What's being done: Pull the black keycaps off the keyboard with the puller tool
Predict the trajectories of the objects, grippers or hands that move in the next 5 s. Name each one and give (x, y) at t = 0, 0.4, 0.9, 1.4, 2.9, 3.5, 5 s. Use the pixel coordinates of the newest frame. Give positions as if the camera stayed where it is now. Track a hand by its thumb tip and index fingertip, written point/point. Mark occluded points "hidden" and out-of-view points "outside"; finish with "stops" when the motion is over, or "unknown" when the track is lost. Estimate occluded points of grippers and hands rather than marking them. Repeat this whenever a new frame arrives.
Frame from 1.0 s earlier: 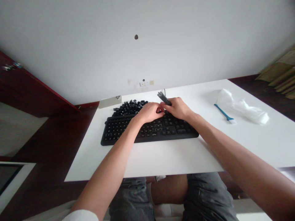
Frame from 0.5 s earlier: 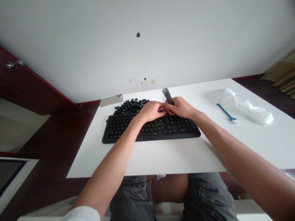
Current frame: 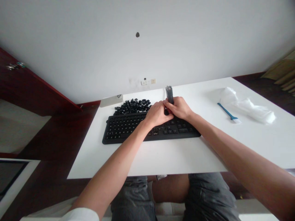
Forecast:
dark gray keycap puller: (170, 96) (171, 96) (181, 88) (177, 90) (174, 100) (173, 101) (176, 96)
left hand: (171, 113)/(169, 110) (172, 110)/(170, 105) (167, 110)/(170, 108) (154, 103)/(161, 102) (168, 112)/(168, 113) (167, 112)/(167, 111) (168, 112)/(171, 111)
right hand: (164, 102)/(170, 109) (164, 102)/(171, 108) (170, 94)/(175, 103) (170, 95)/(176, 103) (172, 107)/(179, 110) (170, 108)/(176, 110) (172, 111)/(180, 113)

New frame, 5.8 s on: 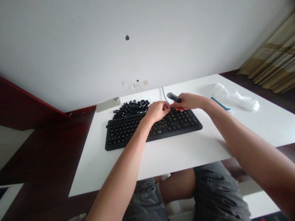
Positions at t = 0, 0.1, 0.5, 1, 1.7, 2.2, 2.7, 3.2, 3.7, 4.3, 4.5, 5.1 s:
dark gray keycap puller: (175, 98) (175, 99) (174, 100) (174, 99) (176, 95) (172, 102) (173, 104) (173, 103) (174, 109) (178, 104) (182, 94) (189, 106)
left hand: (169, 110)/(170, 110) (169, 110)/(169, 110) (168, 109)/(168, 110) (168, 109)/(168, 110) (168, 109)/(169, 110) (168, 109)/(170, 109) (163, 107)/(166, 109) (166, 111)/(166, 113) (167, 110)/(168, 111) (164, 110)/(166, 111) (166, 111)/(166, 113) (170, 112)/(171, 109)
right hand: (172, 108)/(180, 111) (172, 108)/(180, 111) (172, 107)/(180, 110) (170, 106)/(178, 110) (175, 102)/(180, 107) (174, 105)/(178, 109) (178, 105)/(174, 106) (176, 106)/(175, 108) (177, 107)/(173, 110) (168, 108)/(172, 110) (167, 99)/(170, 105) (174, 107)/(172, 112)

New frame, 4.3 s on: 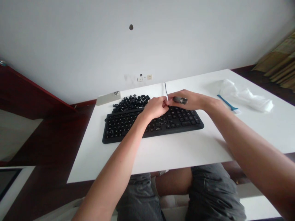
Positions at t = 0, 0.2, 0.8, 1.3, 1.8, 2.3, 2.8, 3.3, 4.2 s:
dark gray keycap puller: (179, 100) (184, 90) (191, 103) (188, 106) (185, 111) (196, 104) (203, 95) (205, 93) (192, 101)
left hand: (164, 107)/(166, 108) (166, 107)/(166, 110) (170, 109)/(172, 106) (173, 105)/(175, 106) (172, 106)/(174, 106) (177, 104)/(175, 103) (168, 99)/(167, 98) (165, 100)/(168, 99) (164, 107)/(165, 107)
right hand: (168, 104)/(173, 107) (167, 94)/(170, 101) (174, 103)/(171, 109) (174, 102)/(174, 109) (173, 107)/(173, 114) (183, 96)/(180, 107) (191, 86)/(188, 96) (195, 81)/(188, 96) (174, 108)/(173, 105)

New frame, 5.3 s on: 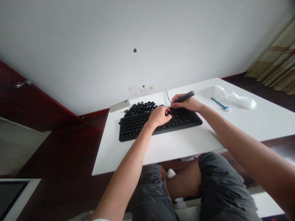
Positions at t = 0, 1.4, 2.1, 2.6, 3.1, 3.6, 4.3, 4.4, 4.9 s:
dark gray keycap puller: (184, 98) (179, 94) (176, 98) (175, 100) (181, 105) (183, 120) stops
left hand: (169, 115)/(170, 113) (179, 125)/(171, 113) (177, 123)/(169, 110) (176, 121)/(170, 113) (177, 121)/(171, 116) (169, 115)/(170, 110) (173, 117)/(176, 108) stops
right hand: (172, 106)/(172, 104) (172, 107)/(173, 106) (174, 108)/(171, 108) (171, 109)/(169, 110) (170, 111)/(171, 114) (175, 119)/(172, 116) (175, 120)/(175, 119) stops

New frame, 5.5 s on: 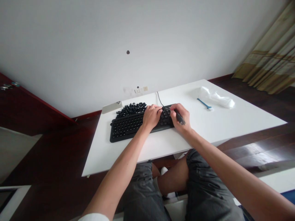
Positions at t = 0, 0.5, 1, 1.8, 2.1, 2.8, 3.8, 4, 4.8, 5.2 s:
dark gray keycap puller: (180, 118) (179, 114) (181, 107) (179, 95) (175, 98) (171, 105) (177, 115) (176, 116) (174, 118) (178, 119)
left hand: (160, 109)/(162, 108) (148, 108)/(150, 104) (162, 112)/(164, 110) (161, 114)/(163, 111) (159, 114)/(163, 112) (158, 113)/(161, 114) (164, 114)/(167, 108) (169, 115)/(169, 108) (165, 114)/(169, 109) (167, 113)/(169, 108)
right hand: (173, 111)/(172, 113) (172, 109)/(171, 110) (170, 103)/(170, 106) (165, 98)/(169, 104) (162, 101)/(167, 106) (160, 109)/(167, 113) (166, 111)/(165, 110) (167, 112)/(164, 111) (166, 115)/(163, 112) (169, 113)/(169, 114)

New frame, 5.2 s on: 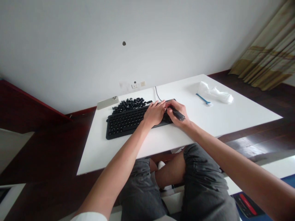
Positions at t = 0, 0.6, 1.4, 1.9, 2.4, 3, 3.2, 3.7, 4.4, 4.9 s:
dark gray keycap puller: (177, 114) (185, 108) (183, 108) (182, 109) (185, 108) (178, 108) (181, 106) (179, 106) (168, 108) (175, 117)
black keycap: hidden (162, 137) (154, 95) (156, 101) stops
left hand: (165, 109)/(168, 104) (166, 139)/(167, 130) (154, 98)/(155, 97) (153, 100)/(156, 100) (152, 103)/(155, 104) (163, 113)/(162, 108) (165, 115)/(162, 110) (164, 113)/(162, 110) (164, 113)/(161, 110) (164, 113)/(167, 106)
right hand: (168, 109)/(167, 110) (175, 100)/(174, 104) (175, 101)/(175, 105) (174, 102)/(174, 105) (175, 99)/(172, 104) (167, 103)/(167, 105) (167, 101)/(166, 104) (167, 102)/(166, 108) (161, 109)/(164, 113) (165, 113)/(164, 115)

